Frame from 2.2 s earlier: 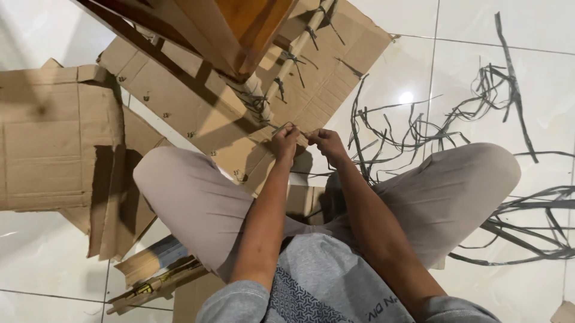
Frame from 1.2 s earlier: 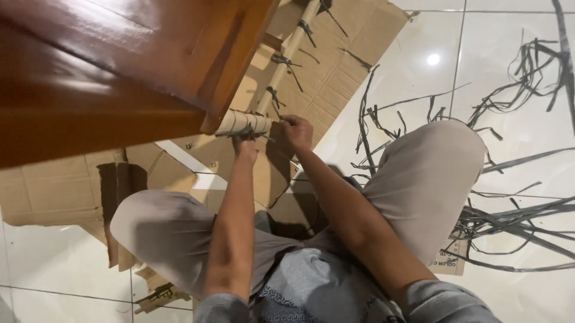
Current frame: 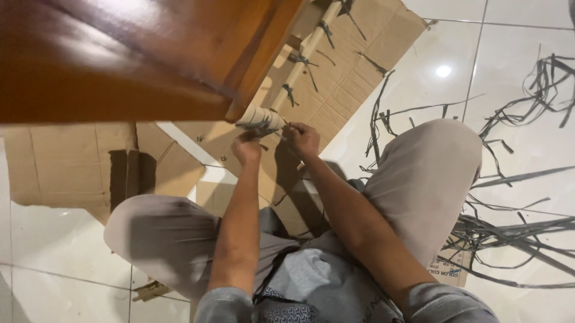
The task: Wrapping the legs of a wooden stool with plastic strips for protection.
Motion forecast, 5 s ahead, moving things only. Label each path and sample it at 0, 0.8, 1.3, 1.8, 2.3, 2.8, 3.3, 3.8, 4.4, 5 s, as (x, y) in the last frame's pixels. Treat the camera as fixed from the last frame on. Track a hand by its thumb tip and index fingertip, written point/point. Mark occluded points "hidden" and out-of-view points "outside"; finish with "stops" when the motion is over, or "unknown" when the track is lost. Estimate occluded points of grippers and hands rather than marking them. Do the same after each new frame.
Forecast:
short dark plastic strip: (277, 131) (266, 144) (263, 142) (265, 141) (265, 137) (263, 137) (261, 138) (262, 135) (268, 132) (263, 135)
left hand: (244, 133)/(247, 128) (260, 152)/(259, 150) (270, 145)/(268, 145) (271, 145)/(270, 144) (266, 147)/(267, 142) (264, 146)/(263, 142) (256, 137)/(255, 137) (252, 138)/(255, 138) (267, 137)/(267, 135) (261, 144)/(258, 138)
right hand: (292, 127)/(291, 123) (272, 147)/(274, 142) (269, 150)/(272, 147) (270, 156)/(271, 152) (263, 139)/(267, 135) (263, 143)/(262, 139) (257, 148)/(260, 146) (262, 145)/(263, 141) (267, 138)/(270, 137) (263, 142)/(263, 137)

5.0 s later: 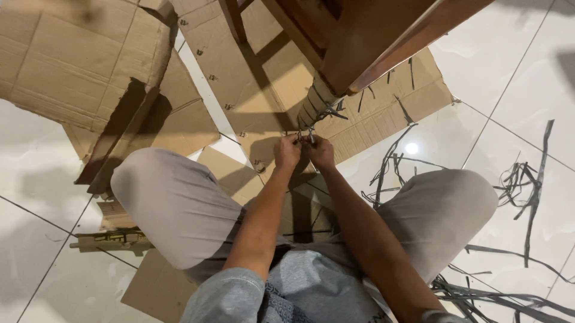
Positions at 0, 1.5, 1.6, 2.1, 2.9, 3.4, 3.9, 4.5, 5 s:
left hand: (298, 143)/(297, 137) (285, 132)/(283, 130) (287, 136)/(289, 133) (293, 138)/(299, 134) (294, 130)/(290, 132) stops
right hand: (304, 142)/(304, 138) (316, 132)/(320, 132) (315, 134)/(318, 132) (310, 139)/(305, 133) (303, 135)/(305, 133) (303, 133)/(301, 133) stops

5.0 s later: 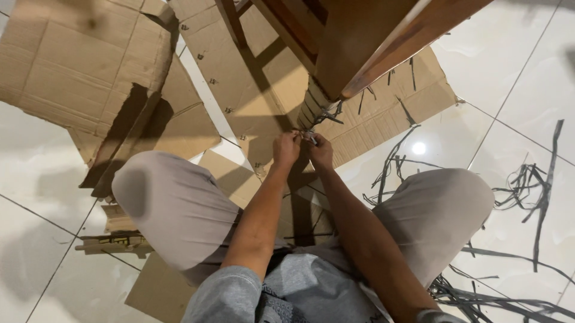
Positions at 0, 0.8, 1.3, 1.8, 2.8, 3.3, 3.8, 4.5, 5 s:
wooden stool: (346, 43) (346, 43) (346, 43) (346, 43) (346, 2) outside outside outside outside
flat cardboard sheet with printed symbols: (292, 94) (292, 94) (292, 94) (292, 94) (292, 94) (327, 74) (333, 72) (338, 72) (329, 76)
left hand: (300, 136)/(298, 134) (302, 129)/(297, 128) (303, 132)/(300, 131) (292, 109)/(290, 106) (289, 47)/(282, 29) outside outside outside (281, 35)/(246, 9)
right hand: (306, 136)/(305, 137) (312, 137)/(311, 137) (311, 140)/(308, 144) (344, 118)/(336, 121) (344, 86)/(360, 62) (425, 43)/(447, 10) (433, 45)/(477, 13) (530, 19)/(518, 16) (409, 44)/(461, 23)

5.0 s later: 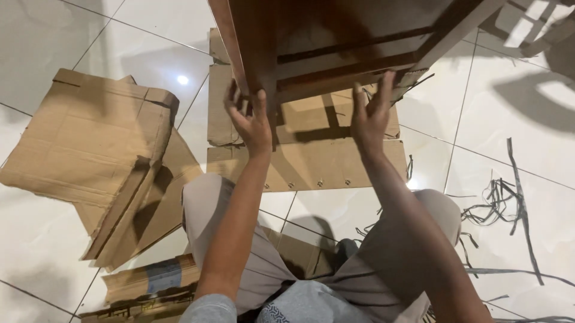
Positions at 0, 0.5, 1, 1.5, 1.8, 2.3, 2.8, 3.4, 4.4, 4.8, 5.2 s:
wooden stool: (337, 49) (324, 53) (350, 70) (356, 82) (349, 93) (256, 146) stops
flat cardboard sheet with printed symbols: (305, 121) (307, 124) (316, 134) (283, 178) stops
curled cardboard piece with blue tape: (157, 278) (157, 278) (157, 278) (157, 278) (157, 278) (157, 278) (157, 278) (157, 278) (157, 278) outside outside
left hand: (261, 94)/(233, 80) (249, 109)/(263, 113) (350, 150)/(353, 143) (358, 161)/(360, 148) (347, 177)/(345, 165) (320, 207)/(321, 201) (306, 233)/(306, 227) (309, 246)/(309, 243) (225, 257)/(224, 256) (197, 283)/(179, 271) (196, 262)/(192, 270)
right hand: (360, 88)/(393, 69) (370, 78)/(395, 60) (430, 74)/(434, 63) (428, 85)/(427, 86) (399, 112)/(392, 110) (344, 179)/(337, 181) (315, 223)/(312, 227) (317, 238)/(315, 240) (232, 250)/(236, 248) (210, 267)/(215, 265) (218, 258)/(222, 258)

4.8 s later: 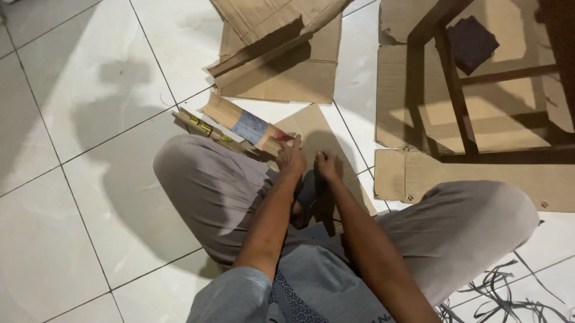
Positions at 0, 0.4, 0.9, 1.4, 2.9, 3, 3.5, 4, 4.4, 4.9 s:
curled cardboard piece with blue tape: (250, 127) (259, 131) (383, 107) (399, 123) (504, 141) (506, 141) (488, 141) (475, 140) stops
dark plastic strip: outside outside outside outside outside outside outside outside (532, 223) outside
left hand: (302, 153)/(297, 135) (315, 138)/(306, 142) (377, 149)/(368, 155) (380, 129)/(377, 119) (528, 156)/(528, 135) (529, 152)/(528, 134) (518, 148)/(515, 134) (507, 148)/(504, 137) (507, 147)/(503, 133) (508, 153)/(505, 133)
right hand: (318, 151)/(319, 154) (326, 150)/(326, 154) (388, 134)/(363, 129) (378, 159)/(383, 148) (474, 159)/(504, 142) (479, 156)/(512, 138) (471, 155)/(509, 143) (435, 208)/(446, 214) (434, 225)/(443, 224) (503, 211)/(502, 211)

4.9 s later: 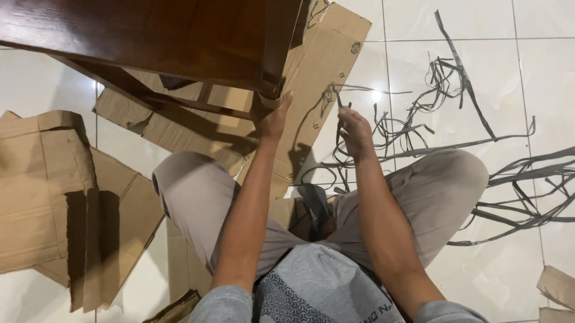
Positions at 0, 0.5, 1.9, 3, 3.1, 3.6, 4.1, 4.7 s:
dark plastic strip: (341, 112) (350, 116) (335, 155) (307, 138) (310, 128) (287, 92) (284, 103) (279, 101)
left hand: (292, 92)/(275, 84) (293, 89)/(277, 82) (294, 87)/(280, 84) (299, 96)/(287, 89) (296, 93)/(281, 86) (285, 88)/(266, 82) (279, 96)/(269, 82) (257, 92)/(258, 82)
right hand: (341, 112)/(341, 110) (355, 116)/(357, 117) (345, 109)/(331, 100) (301, 142)/(303, 146) (307, 129)/(304, 131) (290, 92)/(288, 79) (269, 109)/(273, 72) (269, 107)/(269, 75)

